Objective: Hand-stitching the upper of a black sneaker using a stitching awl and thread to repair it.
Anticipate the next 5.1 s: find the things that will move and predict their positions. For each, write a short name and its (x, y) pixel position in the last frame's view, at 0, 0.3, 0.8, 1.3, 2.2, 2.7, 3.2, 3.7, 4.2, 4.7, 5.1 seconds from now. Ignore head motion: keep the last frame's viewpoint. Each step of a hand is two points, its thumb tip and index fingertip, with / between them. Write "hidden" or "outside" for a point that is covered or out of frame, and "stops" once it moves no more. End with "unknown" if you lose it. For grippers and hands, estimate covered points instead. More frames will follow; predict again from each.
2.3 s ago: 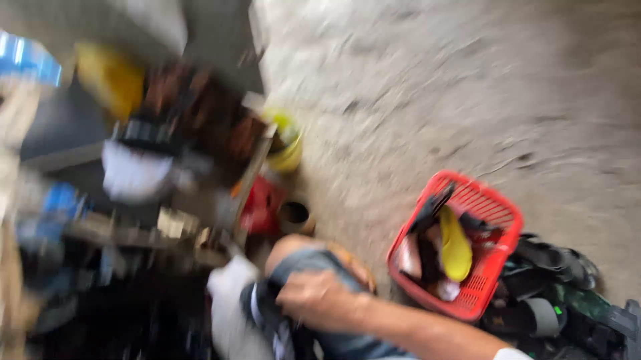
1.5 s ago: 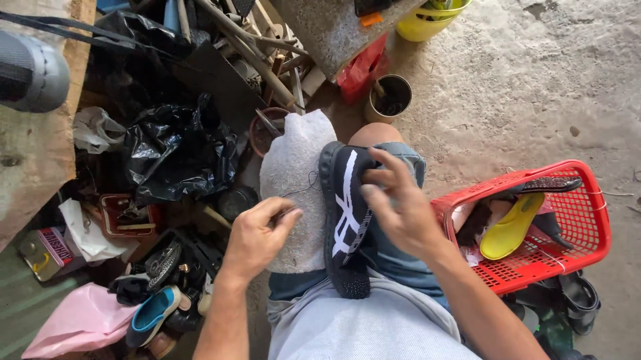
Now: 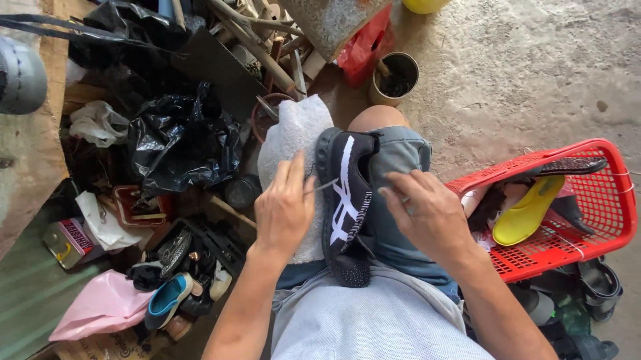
wooden-handled stitching awl: (312, 190) (286, 208) (310, 199) (290, 200) (172, 266) (240, 239) (302, 214) (308, 209) (286, 227) (309, 211) (309, 202)
black thread: hidden (305, 165) (297, 169) (299, 177) (298, 216) (298, 187) (276, 165) (275, 175) stops
left hand: (309, 180)/(302, 158) (308, 200)/(309, 200) (325, 193)/(320, 187) (299, 189)/(294, 188) (191, 255)/(194, 267) (236, 207)/(231, 197) (313, 192)/(322, 181) (315, 188)/(325, 180) (296, 224)/(295, 207) (298, 231)/(308, 208) (298, 221)/(313, 204)
right hand: (386, 189)/(385, 175) (383, 187)/(393, 196) (386, 182)/(394, 191) (389, 186)/(400, 199) (368, 177)/(366, 171) (441, 175)/(446, 188) (466, 147)/(458, 174) (461, 184)/(457, 205) (329, 197)/(348, 181) (339, 196)/(344, 197) (332, 195)/(338, 195)

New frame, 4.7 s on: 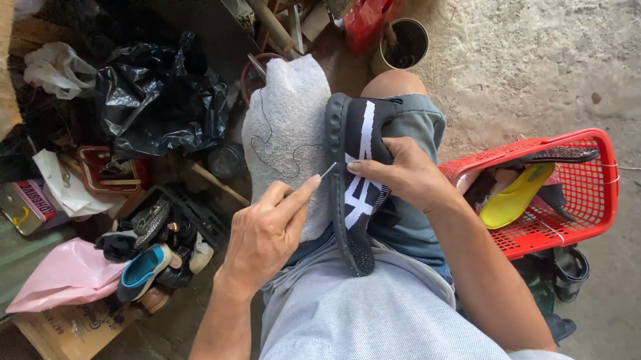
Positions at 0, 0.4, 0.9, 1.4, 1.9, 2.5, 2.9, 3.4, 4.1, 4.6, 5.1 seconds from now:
black sneaker with white stripes: (357, 182) (353, 179) (347, 178) (348, 173) (352, 172) (352, 198) (352, 198) (338, 160) (344, 149) stops
wooden-handled stitching awl: (316, 181) (316, 171) (316, 164) (315, 164) (316, 154) hidden hidden hidden hidden hidden (301, 150)
left hand: (302, 202)/(315, 177) (303, 191)/(320, 173) (300, 180)/(322, 161) (307, 170)/(333, 155) (313, 164)/(324, 152) (290, 173)/(306, 164) (297, 167)/(306, 156) (310, 154)/(302, 161) (313, 149)/(304, 154) (314, 149)/(306, 151) (319, 156)/(299, 155)
right hand: (350, 166)/(353, 168) (341, 164)/(347, 165) (343, 166)/(344, 169) (345, 162)/(347, 170) (366, 158)/(362, 154) (399, 162)/(395, 154) (422, 181)/(409, 184) (351, 146)/(352, 149) (363, 150)/(361, 151) (366, 155)/(358, 151) (373, 155)/(363, 140)

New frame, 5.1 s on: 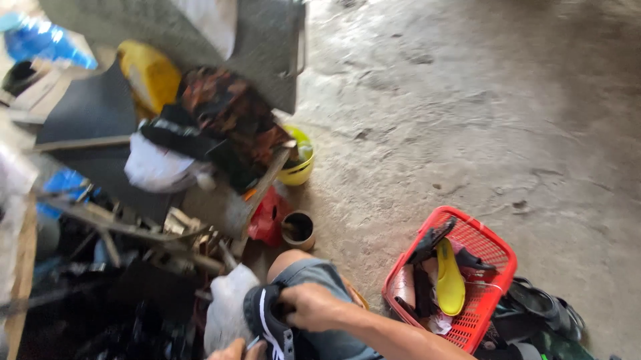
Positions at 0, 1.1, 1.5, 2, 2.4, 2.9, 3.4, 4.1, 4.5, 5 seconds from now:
black sneaker with white stripes: (271, 325) (283, 351) (274, 349) (269, 348) (269, 347) (270, 346) (272, 347) (274, 347) (275, 347) (271, 343)
wooden-handled stitching awl: (248, 346) (244, 353) outside outside outside outside outside (245, 357) (243, 348) hidden
left hand: (264, 342)/(249, 352) (257, 346)/outside outside outside outside outside outside outside/(239, 355) outside/(258, 338) (253, 350)/(263, 332)
right hand: (292, 316)/(281, 310) (302, 331)/(289, 315) (281, 316)/(280, 330) (275, 345)/(289, 340) (274, 343)/(287, 339) (274, 340)/(289, 339) (273, 341)/(292, 336) (275, 340)/(292, 337) (273, 341)/(286, 343) (275, 342)/(285, 344)

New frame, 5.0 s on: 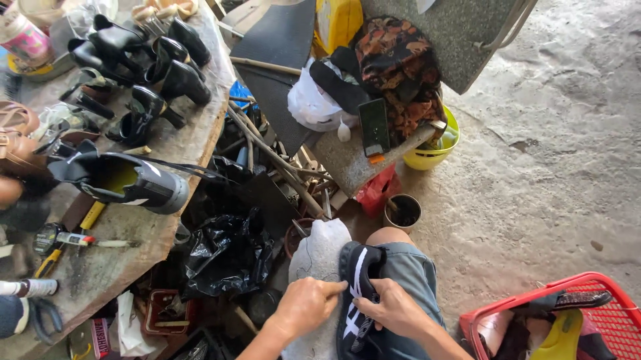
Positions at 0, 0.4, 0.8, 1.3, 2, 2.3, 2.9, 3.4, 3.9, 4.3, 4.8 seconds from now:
black sneaker with white stripes: (359, 302) (361, 291) (361, 291) (361, 291) (361, 291) (361, 291) (356, 283) stops
left hand: (333, 295)/(345, 286) (333, 294)/(343, 285) (335, 297)/(344, 285) (332, 292)/(333, 290) (336, 286)/(332, 292) (332, 285)/(333, 287) (337, 283)/(333, 291) (334, 289)/(333, 292) (336, 286)/(332, 289) (335, 289)/(331, 291) (336, 293)/(320, 291)
right hand: (357, 301)/(365, 309) (381, 292)/(384, 283) (424, 277)/(432, 290) (467, 285)/(467, 278) (386, 286)/(390, 288) (400, 300)/(402, 299) (369, 274)/(363, 272) (369, 281)/(372, 283) (370, 285)/(376, 283) (373, 291)/(376, 288) (370, 287)/(365, 282)

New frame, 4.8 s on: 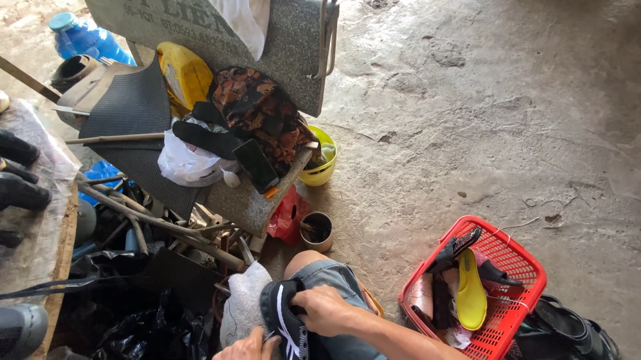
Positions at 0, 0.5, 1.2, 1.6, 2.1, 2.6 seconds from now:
black sneaker with white stripes: (285, 321) (302, 346) stops
wooden-handled stitching awl: hidden (266, 340) (253, 346) (264, 343) (251, 345) outside
left hand: (278, 339)/(261, 346) (273, 345)/(257, 359) (249, 350)/(260, 337) (261, 350)/(265, 350) (268, 340)/outside (264, 356)/outside

